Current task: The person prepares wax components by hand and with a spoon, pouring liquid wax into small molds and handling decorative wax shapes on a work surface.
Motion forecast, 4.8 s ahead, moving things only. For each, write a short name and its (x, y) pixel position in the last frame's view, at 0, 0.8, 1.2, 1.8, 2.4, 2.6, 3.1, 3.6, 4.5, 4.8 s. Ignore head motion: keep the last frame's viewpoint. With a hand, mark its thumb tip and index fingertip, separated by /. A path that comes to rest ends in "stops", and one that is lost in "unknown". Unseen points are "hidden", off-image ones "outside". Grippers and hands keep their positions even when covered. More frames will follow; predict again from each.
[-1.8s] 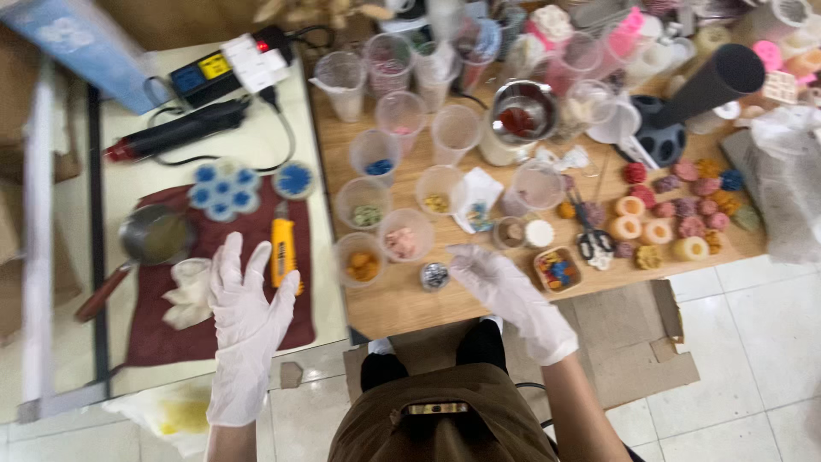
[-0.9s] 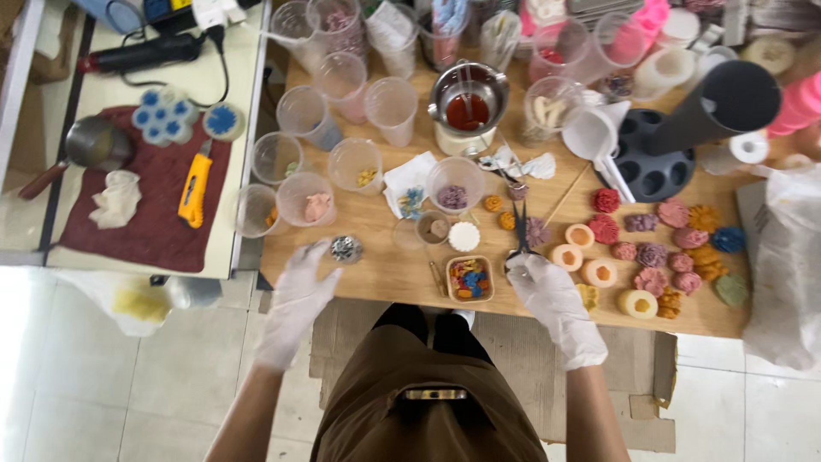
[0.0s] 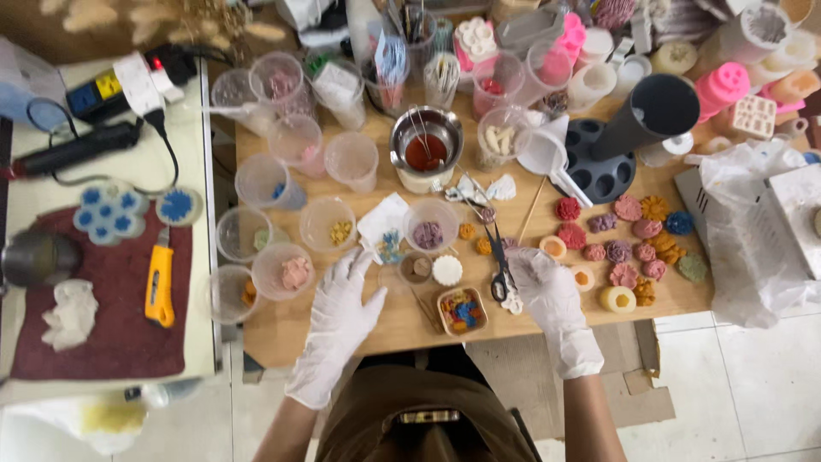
pink three-cavity rose mold: (571, 30) (571, 30) (571, 30) (571, 30) (583, 26) (556, 38) (724, 7) (769, 201) (782, 219) (773, 224)
left hand: (383, 290)/(366, 250) (419, 232)/(415, 194) (484, 230)/(457, 192) (573, 187)/(557, 145) (598, 209)/(578, 170) (602, 232)/(591, 196) (666, 187)/(653, 159) (751, 201)/(741, 193) (763, 217)/(751, 207) (755, 222)/(740, 210)
right hand: (515, 267)/(508, 256) (628, 247)/(625, 239) (789, 226)/(783, 211) outside (584, 48)/(590, 36) (552, 53)/(564, 55) (726, 12)/(733, 3) (814, 224)/(798, 218) (803, 238)/outside (805, 238)/outside

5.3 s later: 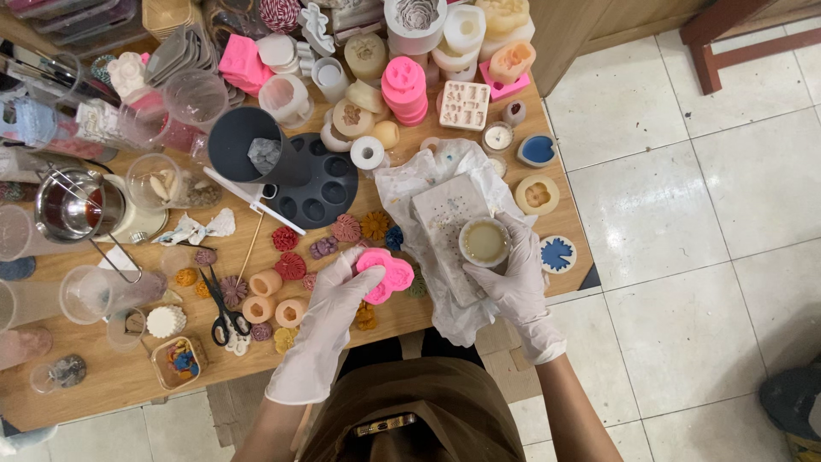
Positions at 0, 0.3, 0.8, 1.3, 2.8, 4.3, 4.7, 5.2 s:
pink three-cavity rose mold: (385, 275) (430, 211) (441, 197) (446, 206) stops
small round cup of pale wax: (484, 243) (484, 242) (483, 242) (486, 241) (528, 265) (611, 313) (593, 299) (585, 298)
left hand: (382, 266)/(386, 249) (426, 206)/(426, 181) (448, 262)/(461, 206) (465, 272)/(471, 220) (502, 293)/(507, 241) (606, 336)/(584, 295) (589, 320)/(568, 284) (585, 318)/(561, 285)
right hand: (467, 268)/(500, 215) (471, 270)/(508, 216) (474, 271)/(504, 219) (477, 272)/(501, 222) (521, 295)/(547, 241) (615, 335)/(618, 285) (602, 319)/(596, 274) (597, 316)/(588, 272)

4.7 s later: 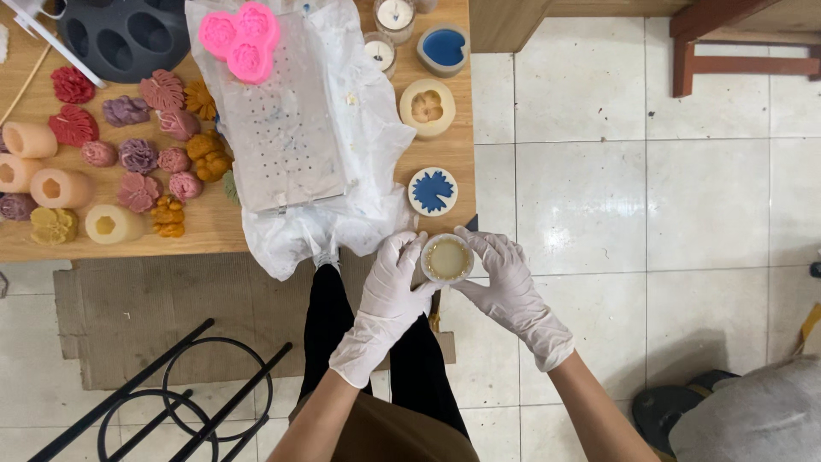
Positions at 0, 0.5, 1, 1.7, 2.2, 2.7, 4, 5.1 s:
small round cup of pale wax: (446, 259) (440, 258) (437, 254) (440, 244) (440, 237) (443, 222) stops
left hand: (438, 284)/(422, 233) (435, 282)/(416, 234) (431, 281)/(409, 233) (442, 266)/(407, 227) (442, 265)/(408, 226) (440, 255)/(409, 223) (138, 263)/(136, 231) outside
right hand: (451, 286)/(458, 230) (449, 282)/(450, 226) (446, 278)/(447, 224) (450, 265)/(449, 213) (454, 256)/(454, 206) (464, 235)/(462, 198) (275, 107)/(265, 47) (15, 43)/(14, 9)

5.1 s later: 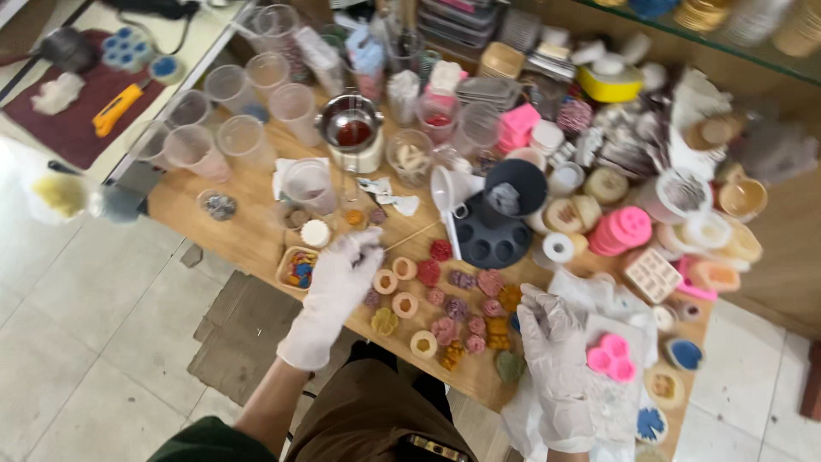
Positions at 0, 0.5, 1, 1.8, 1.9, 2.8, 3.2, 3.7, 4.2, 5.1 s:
steel melting pot with wire handle: (350, 123) (350, 123) (359, 117) (490, 263) (515, 282) (624, 339) (591, 301) (587, 275) (599, 292) (612, 325)
small metal spoon: (353, 126) (353, 126) (353, 126) (505, 279) (526, 295) (597, 334) (631, 358) (603, 366) (637, 365) (603, 339)
left hand: (380, 253)/(379, 234) (363, 188)/(372, 186) (366, 150)/(378, 161) (424, 317)/(419, 323) (449, 338)/(444, 344) (548, 378)/(540, 380) (527, 335)/(522, 336) (526, 310)/(520, 313) (531, 325)/(527, 328) (538, 350)/(532, 350)
right hand: (523, 312)/(527, 293) (470, 262)/(473, 249) (427, 255)/(431, 244) (535, 264)/(556, 259) (570, 291)/(589, 285) (690, 367)/(682, 354) (734, 408)/(718, 396) (647, 405)/(654, 393) (731, 436)/(720, 422) (677, 375)/(675, 365)

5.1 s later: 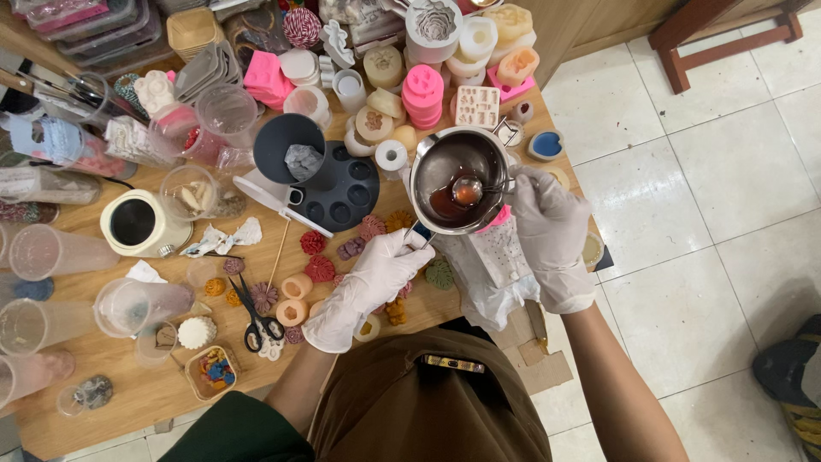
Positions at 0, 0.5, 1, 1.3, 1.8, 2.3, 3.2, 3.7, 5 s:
steel melting pot with wire handle: (459, 181) (422, 174) (414, 171) (416, 171) (430, 174) (454, 180) (425, 179) (434, 179) (435, 184)
small metal spoon: (473, 191) (502, 197) (493, 207) (496, 202) (486, 176) (468, 189) (515, 200) (521, 197) (513, 197)
left hand: (431, 253)/(428, 257) (407, 244)/(406, 248) (400, 243)/(398, 247) (401, 244)/(399, 248) (412, 246)/(411, 248) (427, 252)/(425, 257) (407, 248)/(406, 251) (412, 248)/(412, 251) (412, 254)/(411, 256)
right hand: (519, 179)/(514, 171) (560, 191)/(550, 187) (528, 223)/(522, 208) (538, 210)/(536, 200) (551, 181)/(544, 171) (505, 183)/(503, 170) (556, 206)/(551, 193) (566, 199)/(561, 189) (571, 196)/(563, 189)

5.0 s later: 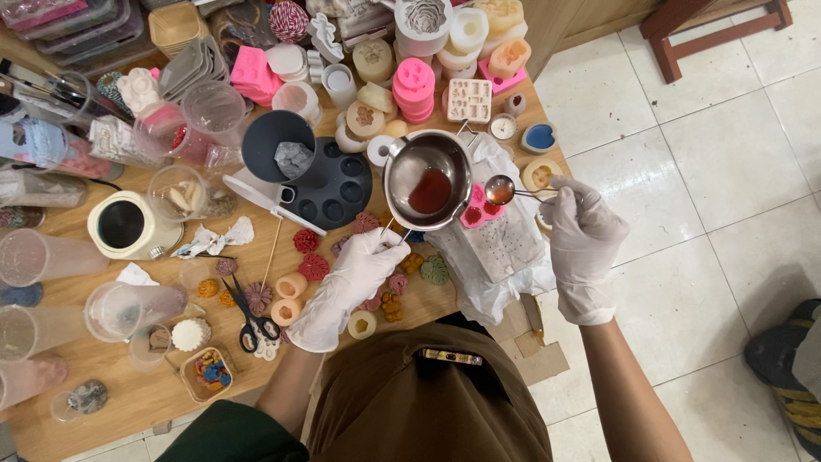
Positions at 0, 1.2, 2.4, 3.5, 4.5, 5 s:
steel melting pot with wire handle: (427, 180) (418, 178) (428, 179) (411, 179) (423, 179) (434, 181)
small metal spoon: (505, 191) (506, 187) (471, 173) (486, 179) (464, 177) (452, 184)
right hand: (563, 190)/(555, 183) (560, 188)/(554, 179) (525, 176)/(519, 166) (537, 180)/(529, 172) (507, 177)/(500, 169) (498, 175)/(494, 164)

